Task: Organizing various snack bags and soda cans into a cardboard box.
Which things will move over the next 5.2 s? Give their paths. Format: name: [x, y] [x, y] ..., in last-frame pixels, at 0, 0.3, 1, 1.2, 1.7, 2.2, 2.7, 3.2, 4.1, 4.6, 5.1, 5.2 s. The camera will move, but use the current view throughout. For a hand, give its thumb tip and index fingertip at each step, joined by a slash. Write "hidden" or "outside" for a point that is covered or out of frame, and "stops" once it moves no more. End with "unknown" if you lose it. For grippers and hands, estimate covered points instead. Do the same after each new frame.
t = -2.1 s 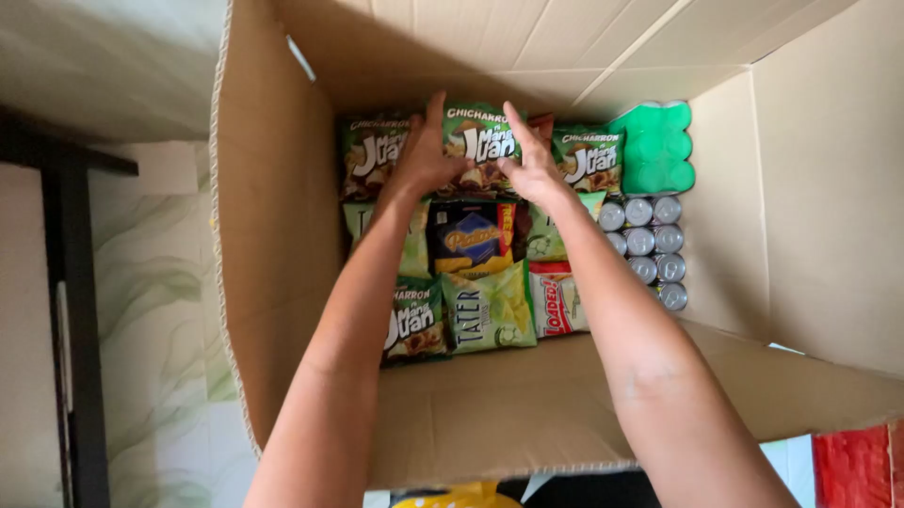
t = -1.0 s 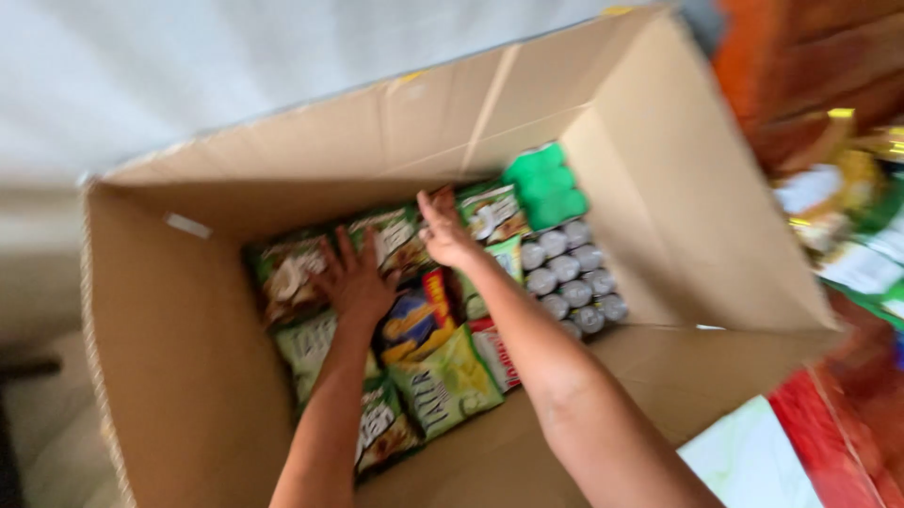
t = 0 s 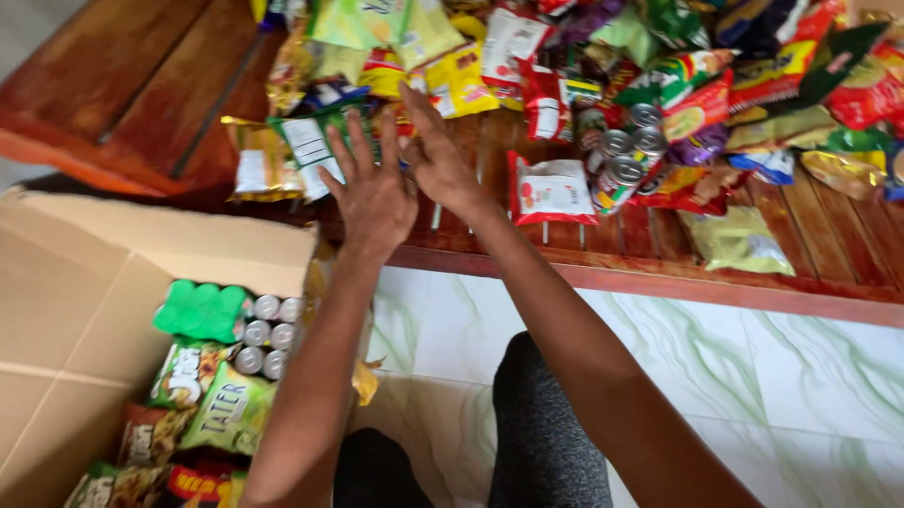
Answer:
red Oishi prawn crackers bag: [552, 189] [546, 205] [508, 185] [492, 193] [485, 207] [486, 218] [486, 183] [456, 170] [463, 167] [459, 176] [440, 173] [451, 180]
left hand: [408, 161]/[383, 109] [515, 189]/[486, 153] [499, 140]/[479, 124] [493, 148]/[495, 148] [485, 168]/[479, 172] [500, 192]/[494, 188] [489, 187]/[461, 177] [451, 190]/[447, 177] [482, 208]/[460, 184] [463, 197]/[451, 178] [460, 200]/[440, 178] [456, 201]/[439, 179]
right hand: [400, 142]/[402, 87] [520, 178]/[531, 139] [537, 165]/[541, 144] [540, 155]/[528, 148] [521, 171]/[515, 182] [531, 166]/[517, 173] [525, 178]/[517, 171] [490, 180]/[508, 154] [469, 197]/[515, 130] [513, 185]/[514, 147] [511, 176]/[504, 159] [505, 178]/[499, 175]

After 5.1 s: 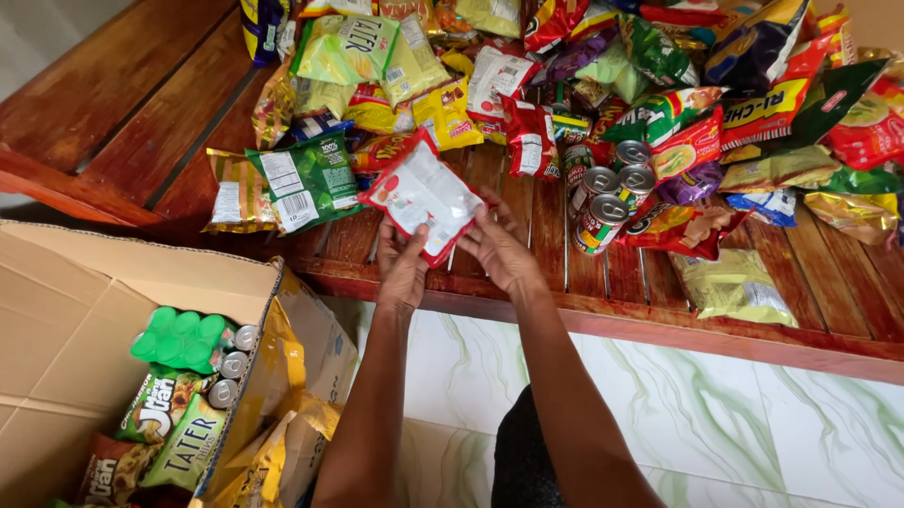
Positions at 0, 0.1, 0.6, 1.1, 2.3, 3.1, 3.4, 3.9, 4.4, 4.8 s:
red Oishi prawn crackers bag: [425, 198] [436, 204] [455, 237] [441, 222] [469, 230] [459, 222] [453, 221] [463, 206] [454, 228] [453, 229]
left hand: [431, 230]/[413, 206] [425, 233]/[411, 208] [404, 210]/[417, 218] [387, 206]/[400, 214] [410, 200]/[421, 206] [399, 198]/[415, 214] [395, 195]/[405, 209] [399, 215]/[410, 208] [397, 199]/[406, 213] [394, 203]/[403, 219]
right hand: [481, 207]/[478, 188] [478, 208]/[475, 204] [506, 196]/[496, 219] [498, 200]/[492, 195] [528, 191]/[521, 198] [522, 187]/[510, 208] [512, 192]/[509, 212] [513, 201]/[510, 192] [522, 183]/[518, 191] [509, 190]/[504, 209]

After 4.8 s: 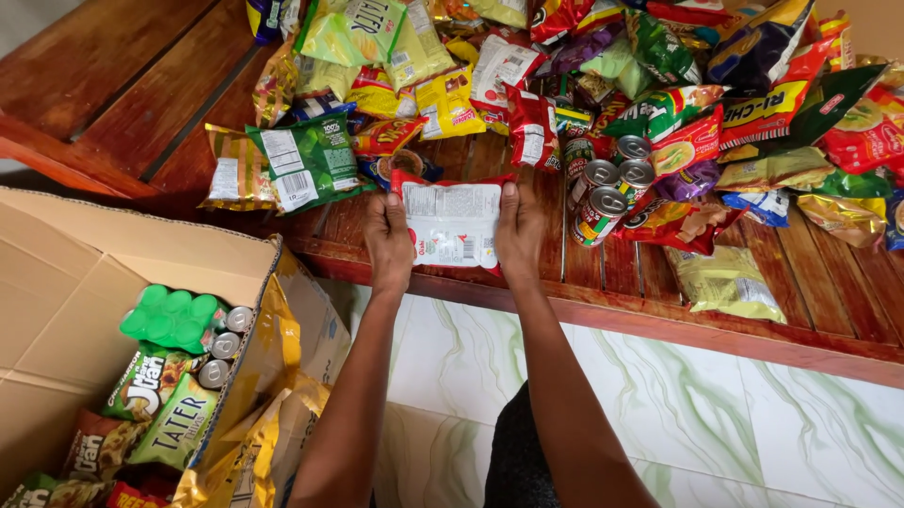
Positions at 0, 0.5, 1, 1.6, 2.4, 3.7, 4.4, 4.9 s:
red Oishi prawn crackers bag: [452, 223] [474, 203] [432, 186] [450, 220] [109, 267] outside outside hidden
left hand: [393, 195]/[402, 212] [424, 209]/[405, 202] [417, 199]/[399, 176] [389, 194]/[404, 207] [196, 242]/[112, 159] outside [24, 375]/outside [469, 203]/[418, 120]
right hand: [509, 185]/[503, 204] [532, 179]/[517, 200] [534, 170]/[524, 173] [509, 179]/[502, 194] [294, 168]/[288, 139] [40, 480]/[33, 449] [18, 306]/[17, 262] [501, 72]/[544, 20]

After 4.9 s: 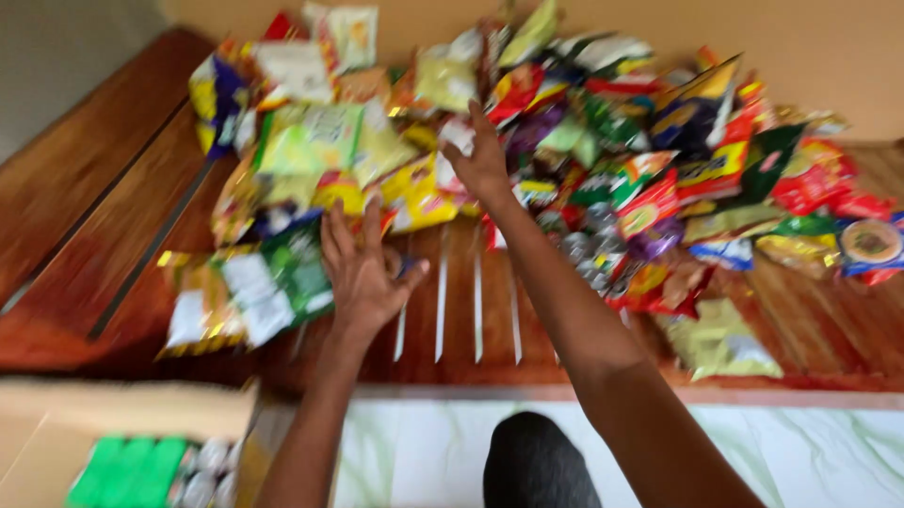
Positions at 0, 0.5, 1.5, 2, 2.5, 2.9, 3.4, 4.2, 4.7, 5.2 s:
purple snack bag: [534, 130] [534, 130] [462, 143] [411, 215] [410, 238] stops
red Oke snack bag: [514, 93] [514, 93] [423, 107] [305, 210] stops
navy and yellow cheese snack bag: [698, 109] [698, 109] [698, 109] [698, 109] [698, 109] [666, 82] [650, 4] [321, 153] [287, 272] [305, 284]
red and yellow Ri-Chee bag: [713, 169] [713, 169] [713, 169] [713, 169] [698, 146] [684, 122] [661, 87] [410, 181] [320, 197] [331, 221]
dark green bag with white back: [770, 159] [770, 159] [770, 159] [770, 159] hidden hidden hidden [417, 98] [397, 190] [394, 200]
green pizza snack bag: [621, 181] [621, 181] [621, 181] [621, 181] [621, 181] [624, 152] [600, 121] [204, 217] [190, 242] [248, 236]
white bag with dark green stripe: [605, 54] [605, 54] [528, 57] [473, 187] stops
light green Tater bag: [569, 140] [569, 140] [516, 148] [465, 265] stops
red and white Oishi bag: [456, 155] [456, 155] [400, 247] [344, 311] stops
left hand: [429, 267]/[371, 198] [551, 175]/[515, 106] [428, 194]/[429, 150] [412, 272]/[404, 194] [635, 226]/[619, 129] [612, 193]/[618, 185] [599, 174]/[590, 148] [239, 270]/[225, 232] [219, 270]/[167, 256] [231, 260]/[179, 238]
right hand: [441, 144]/[472, 99] [552, 133]/[566, 41] [538, 147]/[524, 107] [500, 204]/[505, 172] [662, 122]/[717, 75] [662, 130]/[674, 90] [671, 44]/outside [438, 141]/[396, 104] [355, 279]/[313, 223] [408, 205]/[404, 152]

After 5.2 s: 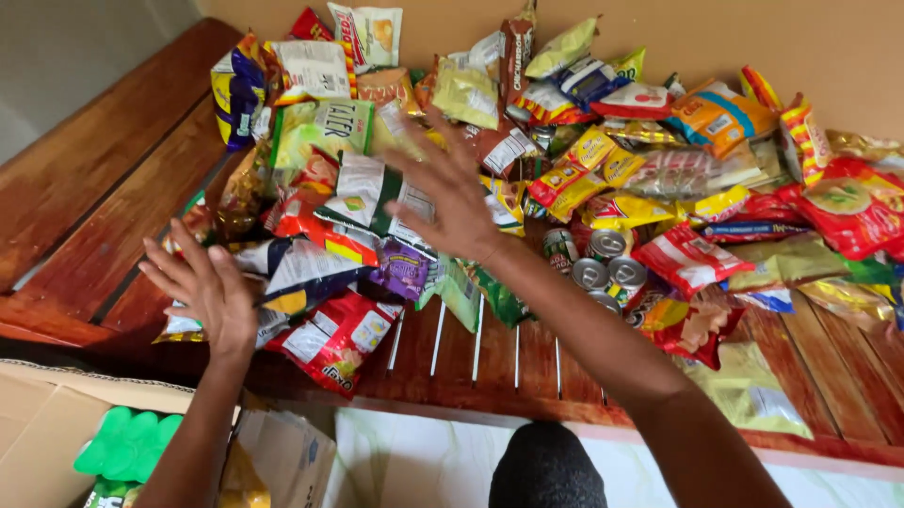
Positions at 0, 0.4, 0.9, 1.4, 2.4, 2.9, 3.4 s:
pale yellow snack bag: [466, 93] [466, 93] [466, 93] [466, 79] [435, 54] [110, 122] [155, 188]
brown chicharron bag: [518, 56] [518, 56] [518, 56] [514, 27] [545, 12] [263, 77] [236, 139]
left hand: [219, 247]/[174, 222] [165, 262]/[117, 245] [444, 150]/[454, 69] [492, 134]/[513, 118] [472, 97]/[472, 94] [189, 174]/[187, 160] [212, 255]/[220, 178]
right hand: [387, 206]/[385, 151] [510, 114]/[545, 44] [484, 108]/[495, 16] [526, 83]/[497, 44] [535, 61]/[538, 60] [308, 97]/[304, 88] [415, 20]/[412, 20]

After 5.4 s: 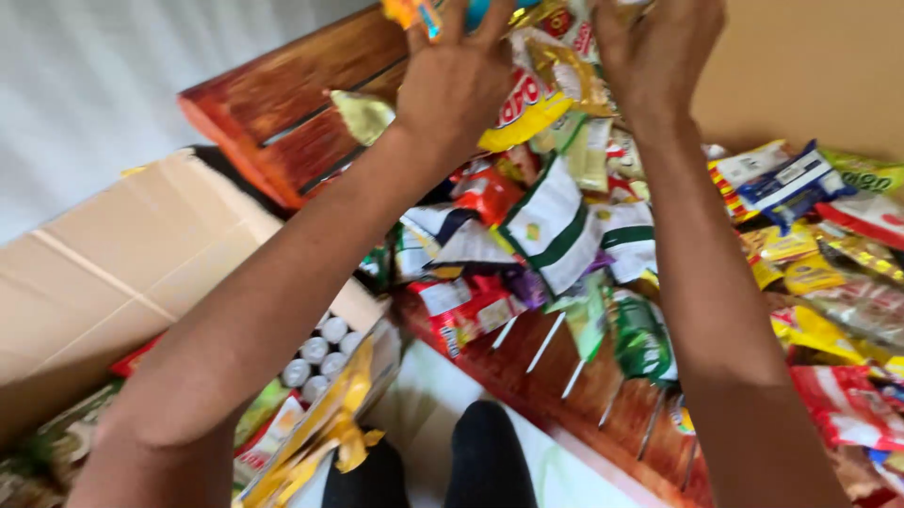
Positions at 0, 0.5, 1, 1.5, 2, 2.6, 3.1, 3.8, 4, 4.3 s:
orange and blue Cheez Chips bag: [445, 14] [252, 94] [198, 74] [218, 147] [320, 272] [344, 262] [360, 218] [383, 247] [371, 255] [349, 241]
left hand: [487, 81]/[488, 60] [390, 201]/[367, 117] [336, 132]/[314, 81] [292, 179]/[247, 101] [358, 163]/[363, 174] [333, 153]/[346, 177] [349, 216]/[355, 213] [395, 209]/[386, 180] [371, 171]/[376, 176] [341, 150]/[349, 165]

